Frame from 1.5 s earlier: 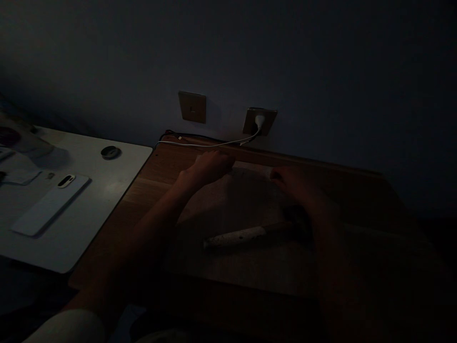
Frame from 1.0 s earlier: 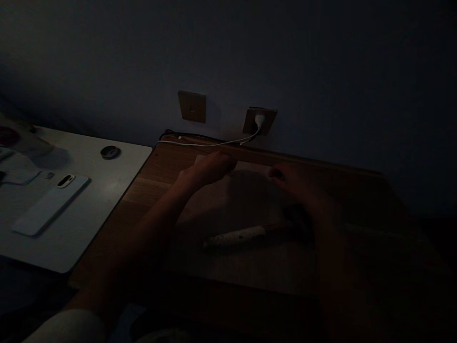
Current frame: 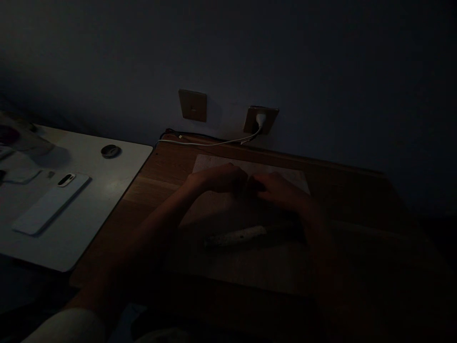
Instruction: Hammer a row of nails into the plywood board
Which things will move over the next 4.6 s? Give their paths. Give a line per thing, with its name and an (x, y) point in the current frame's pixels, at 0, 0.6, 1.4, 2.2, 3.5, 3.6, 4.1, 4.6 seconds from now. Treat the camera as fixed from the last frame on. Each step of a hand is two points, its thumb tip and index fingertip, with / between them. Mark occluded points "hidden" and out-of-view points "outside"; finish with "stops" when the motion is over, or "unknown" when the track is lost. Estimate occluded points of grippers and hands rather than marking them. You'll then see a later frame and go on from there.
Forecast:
left hand: (234, 186)/(241, 192) (232, 183)/(235, 190) (225, 186)/(229, 184) (220, 194)/(228, 191) (233, 199)/(243, 203) (235, 202)/(245, 204) (238, 193)/(245, 198) (233, 193)/(237, 189)

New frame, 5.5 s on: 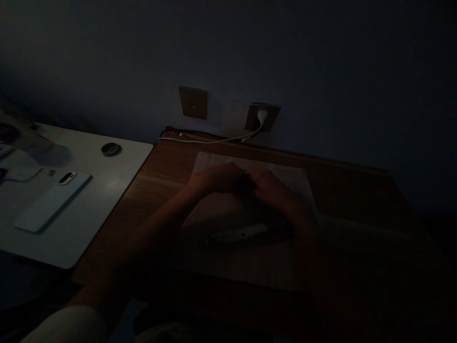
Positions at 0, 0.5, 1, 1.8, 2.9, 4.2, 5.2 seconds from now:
left hand: (240, 188)/(239, 190) (241, 187)/(239, 189) (240, 185)/(238, 189) (242, 184)/(247, 177) (234, 168)/(240, 169) (239, 169)/(241, 170) (234, 185)/(239, 189)
right hand: (252, 187)/(241, 187) (250, 194)/(241, 189) (253, 189)/(242, 188) (253, 195)/(246, 194) (268, 170)/(263, 172) (269, 175)/(263, 177) (263, 187)/(254, 187)

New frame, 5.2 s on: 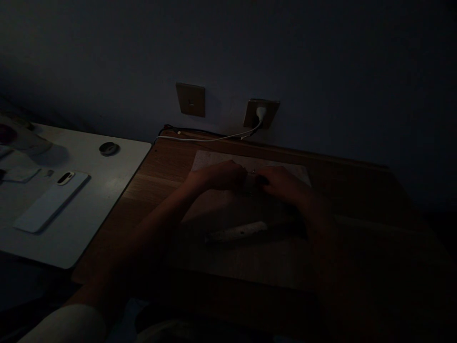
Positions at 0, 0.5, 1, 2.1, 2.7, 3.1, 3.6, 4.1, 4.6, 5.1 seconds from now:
left hand: (233, 183)/(238, 187) (240, 187)/(243, 193) (245, 187)/(250, 194) (243, 163)/(246, 165) (235, 181)/(241, 186) (233, 180)/(237, 184) (236, 183)/(242, 190) (235, 182)/(240, 188) stops
right hand: (262, 184)/(254, 185) (259, 187)/(249, 186) (260, 190)/(249, 191) (261, 170)/(253, 173) (261, 184)/(252, 181) (253, 184)/(251, 185) (259, 183)/(250, 183) (260, 186)/(246, 187) (258, 189)/(246, 188) (258, 185)/(246, 179)

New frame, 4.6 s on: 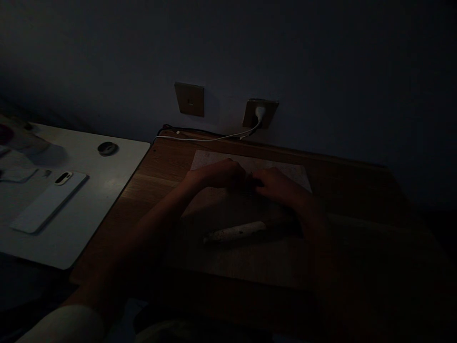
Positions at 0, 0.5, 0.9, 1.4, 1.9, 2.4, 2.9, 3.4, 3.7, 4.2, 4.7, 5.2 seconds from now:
square plywood board: (246, 213) (246, 213) (246, 213) (250, 215) (239, 216) (189, 210) (171, 209) (236, 233) (241, 236) stops
hammer with black head and pale handle: (262, 226) (262, 226) (262, 226) (262, 226) (253, 224) (192, 218) (171, 214) (250, 237) (258, 241) (258, 243) (287, 269) (300, 240)
bunch of small metal nails: hidden hidden (247, 193) (247, 193) (238, 194) (185, 188) (164, 187) (232, 205) (240, 209) stops
left hand: (234, 182)/(238, 188) (233, 180)/(236, 186) (220, 184)/(222, 178) (167, 247)/(174, 227) (161, 252)/(163, 229) (79, 235)/(82, 231) (76, 232)/(79, 226) (147, 266)/(151, 243) (155, 256)/(159, 248) (202, 229)/(214, 224) (229, 215)/(235, 210) (227, 210)/(231, 210)
right hand: (257, 188)/(245, 188) (257, 185)/(245, 179) (281, 169)/(275, 162) (335, 273)/(328, 261) (321, 295)/(316, 276) (259, 289)/(256, 271) (236, 279)/(234, 268) (335, 283)/(328, 291) (363, 305)/(349, 295) (241, 261)/(237, 244) (279, 274)/(274, 270) (292, 247)/(306, 234)

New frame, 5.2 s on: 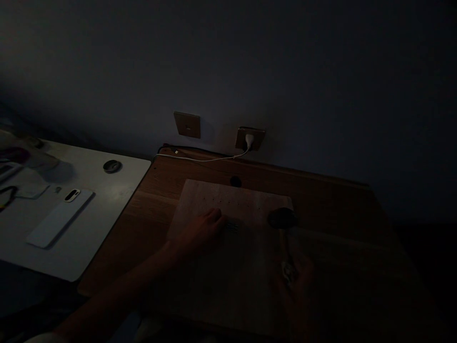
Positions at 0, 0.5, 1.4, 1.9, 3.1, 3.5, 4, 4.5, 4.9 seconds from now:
hammer with black head and pale handle: (287, 254) (291, 255) (292, 255) (293, 256) (295, 254) (297, 250) (294, 247) (297, 254) (297, 264)
left hand: (219, 227)/(224, 227) (217, 226)/(218, 230) (244, 212)/(247, 208) (270, 210)/(274, 211) (269, 212)/(274, 208) (269, 212)/(276, 205) (268, 213)/(277, 205) (258, 213)/(268, 206) (228, 225)/(227, 223)
right hand: (276, 263)/(291, 250) (284, 252)/(290, 245) (285, 252)/(290, 246) (285, 252)/(287, 245) (287, 250)/(286, 246) (289, 246)/(287, 243) (285, 243)/(283, 241) (290, 251)/(287, 248) (291, 262)/(289, 258)

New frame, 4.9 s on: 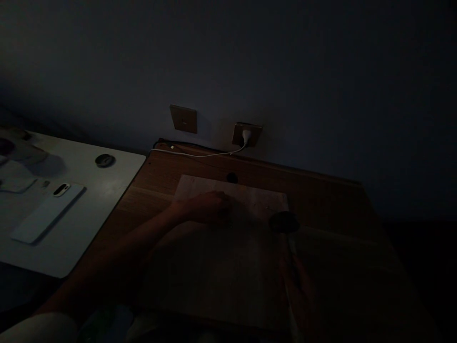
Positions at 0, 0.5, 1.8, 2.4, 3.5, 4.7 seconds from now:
hammer with black head and pale handle: (290, 259) (289, 260) (286, 247) (275, 239) (278, 260) (278, 262)
left hand: (224, 221)/(223, 219) (225, 214)/(229, 216) (252, 203)/(260, 199) (251, 204)/(260, 195) (238, 216)/(239, 219) (243, 203)/(244, 205)
right hand: (284, 257)/(283, 253) (281, 258)/(284, 254) (280, 250)/(281, 243) (267, 235)/(269, 231) (276, 265)/(273, 257) (272, 271)/(273, 256)

